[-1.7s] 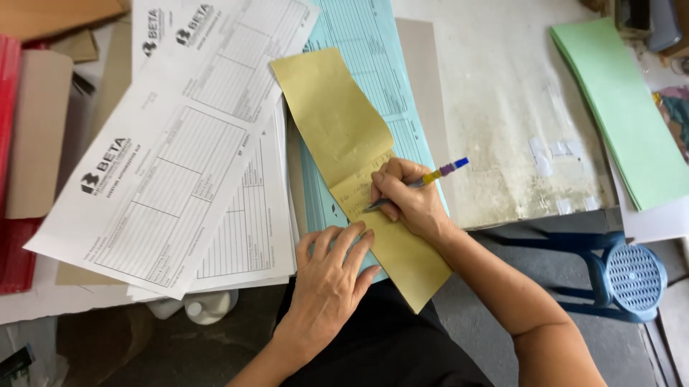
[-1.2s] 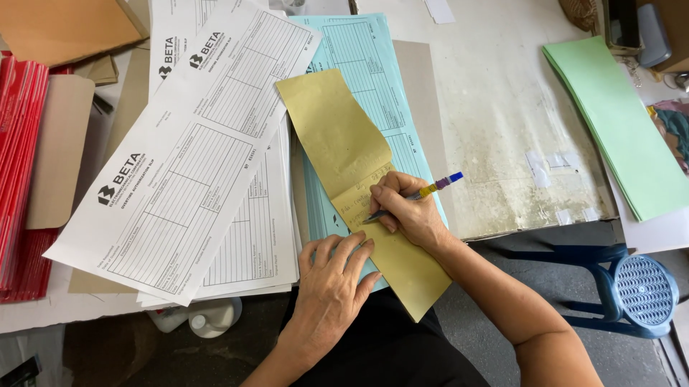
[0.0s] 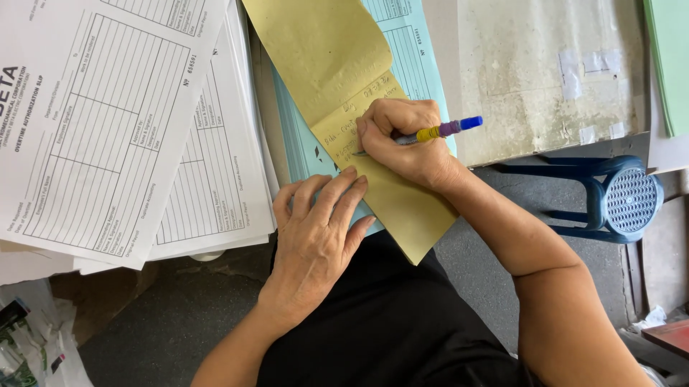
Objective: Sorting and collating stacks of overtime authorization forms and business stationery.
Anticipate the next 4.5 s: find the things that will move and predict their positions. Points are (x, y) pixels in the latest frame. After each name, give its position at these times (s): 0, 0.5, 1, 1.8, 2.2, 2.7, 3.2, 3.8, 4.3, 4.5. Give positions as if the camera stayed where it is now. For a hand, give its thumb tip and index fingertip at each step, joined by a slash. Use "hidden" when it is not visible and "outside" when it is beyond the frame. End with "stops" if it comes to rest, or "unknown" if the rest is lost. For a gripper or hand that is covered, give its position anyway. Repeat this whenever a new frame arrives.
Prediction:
blue pen with yellow and purple bands: (422, 135) (424, 128) (425, 127) (467, 121) (470, 255) (497, 275) (474, 264) (494, 268) (580, 255) (645, 170)
yellow notepad: (390, 170) (386, 168) (386, 169) (390, 173) (394, 175) (391, 182) (387, 181) (386, 184) (397, 192) (406, 194)
yellow handwritten sheet: (320, 54) (320, 54) (320, 54) (320, 54) (320, 54) (382, 51) (453, 172) (438, 202) (433, 192) (469, 131)
left hand: (375, 222)/(362, 183) (372, 219)/(359, 183) (373, 222)/(359, 184) (373, 225)/(363, 183) (347, 186)/(318, 112) (315, 121)/(299, 62) (351, 120)/(362, 93) (325, 172)/(325, 91) (359, 151)/(337, 122) (377, 179)/(366, 173)
right hand: (364, 123)/(392, 141) (364, 114)/(396, 136) (366, 109)/(396, 132) (408, 87)/(408, 98) (401, 218)/(392, 195) (407, 224)/(398, 202) (394, 206)/(393, 191) (428, 193)/(430, 170) (501, 158)/(513, 153) (529, 92)/(537, 93)

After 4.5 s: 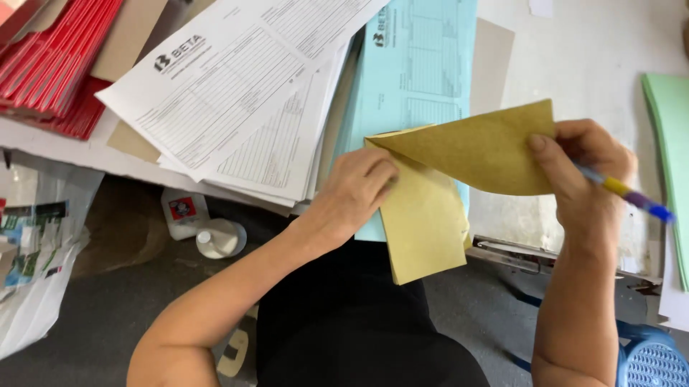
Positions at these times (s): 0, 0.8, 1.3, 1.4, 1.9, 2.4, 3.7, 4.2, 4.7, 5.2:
blue pen with yellow and purple bands: (608, 184) (416, 146) (469, 41) (523, 61) (628, 139) stops
yellow notepad: (420, 210) (380, 125) stops
yellow handwritten sheet: (479, 148) (374, 35) outside outside outside outside outside outside outside outside
left hand: (398, 186)/(390, 178) (333, 51)/(341, 33) (196, 2)/outside outside outside outside outside outside outside outside
right hand: (535, 139)/(542, 142) (407, 104)/(395, 86) (488, 68)/(488, 58) (531, 101)/(544, 93) outside outside outside outside outside outside

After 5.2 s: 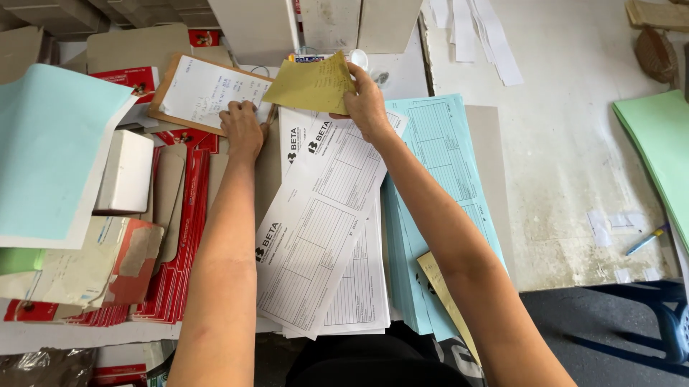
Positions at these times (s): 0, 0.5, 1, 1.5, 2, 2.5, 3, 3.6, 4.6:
yellow handwritten sheet: (310, 84) (313, 75) (270, 62) (234, 63) (218, 67) (227, 70) (218, 86) hidden hidden
brown envelope with white note: (211, 95) (208, 83) (195, 60) (190, 59) (202, 51) (210, 56) (212, 59) (199, 23) (171, 156)
left hand: (264, 126)/(248, 106) (239, 100)/(240, 92) (212, 100)/(206, 55) (216, 100)/(209, 58) (212, 109)/(207, 62) (221, 118)/(210, 70) (231, 118)/(191, 52) (211, 79)/(194, 24) (285, 125)/(294, 102)
right hand: (348, 98)/(347, 64) (349, 95)/(348, 57) (310, 81)/(304, 43) (260, 78)/(249, 40) (230, 77)/(221, 60) (227, 85)/(226, 86) (215, 77)/(229, 82) (199, 50)/(210, 49) (521, 200)/(511, 192)

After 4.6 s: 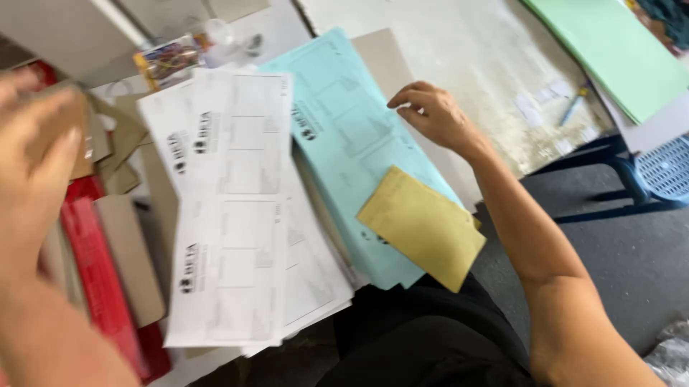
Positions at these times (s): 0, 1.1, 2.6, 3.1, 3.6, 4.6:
yellow notepad: (422, 227) (422, 227) (371, 239) outside outside (84, 276)
white overtime form: (235, 206) (235, 206) (235, 206) (235, 206) (191, 165) (311, 92)
right hand: (406, 110)/(394, 106) (615, 104)/(644, 106) (350, 190)/(333, 174) (48, 328)/outside outside/(134, 360) (344, 252)/(323, 235)

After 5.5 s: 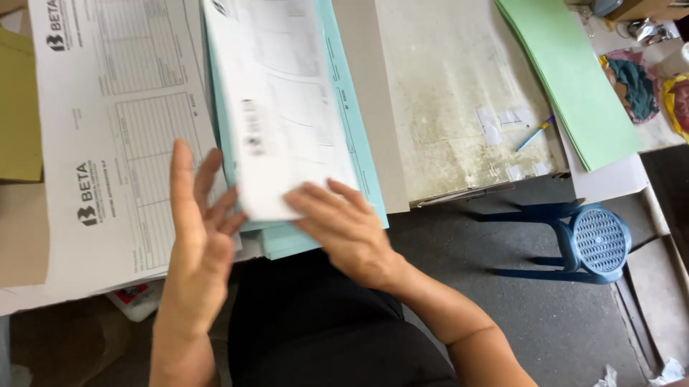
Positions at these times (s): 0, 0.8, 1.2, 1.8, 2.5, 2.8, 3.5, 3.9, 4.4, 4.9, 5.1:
white overtime form: (282, 102) (207, 126) (256, 135) (249, 123) (248, 126) (251, 126) (310, 123) (333, 102) (345, 53) (221, 120) (270, 68)
blue overtime form: (342, 108) (308, 121) (319, 167) (303, 184) (304, 184) (306, 182) (367, 103) (317, 224) (365, 122) (162, 170) (302, 90)
left hand: (243, 219)/(208, 148) (171, 226)/(155, 171) (162, 179)/(186, 132) (136, 140)/(171, 100) (136, 141)/(173, 100) (137, 144)/(172, 101) (290, 222)/(267, 156) (181, 259)/(174, 213) (161, 265)/(153, 257) (157, 275)/(109, 252) (171, 277)/(154, 235)
right hand: (307, 219)/(292, 207) (319, 240)/(301, 219) (308, 256)/(292, 234) (304, 268)/(283, 242) (304, 269)/(283, 242) (306, 266)/(283, 242) (316, 255)/(288, 210) (347, 243)/(323, 226) (383, 155)/(374, 124) (216, 225)/(208, 208) (357, 104)/(349, 79)

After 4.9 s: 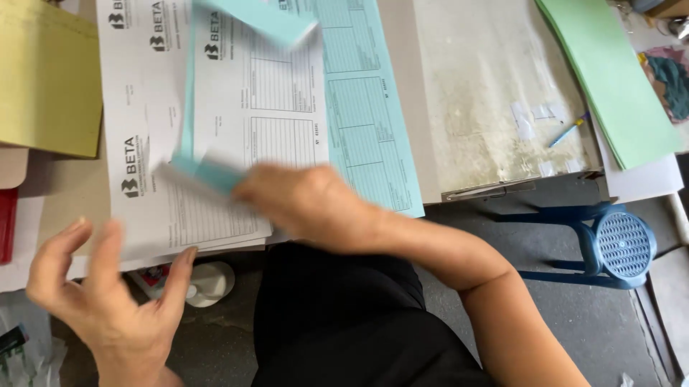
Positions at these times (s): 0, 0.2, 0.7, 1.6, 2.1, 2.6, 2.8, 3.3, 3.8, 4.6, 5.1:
white overtime form: (258, 102) (311, 50) (398, 105) (286, 104) (384, 100) (365, 68) (371, 61) (208, 89) (376, 96) (268, 101) (372, 35)
blue overtime form: (199, 151) (333, 76) (351, 129) (202, 98) (332, 116) (315, 80) hidden hidden hidden (185, 97) hidden
left hand: (194, 251)/(153, 225) (203, 255)/(190, 213) (199, 245)/(200, 231) (200, 246)/(188, 230) (193, 249)/(194, 224) (194, 238)/(197, 224) (209, 244)/(213, 230) (203, 248)/(176, 217) (196, 252)/(198, 223) (205, 251)/(198, 242) (327, 230)/(338, 207)
right hand: (252, 205)/(244, 187) (399, 87)/(394, 60) (386, 235)/(379, 205) (239, 248)/(215, 208) (402, 169)/(389, 165) (401, 195)/(396, 178) (342, 170)/(319, 152) (287, 141)/(266, 115) (379, 233)/(380, 204) (243, 261)/(216, 215) (391, 78)/(337, 65)

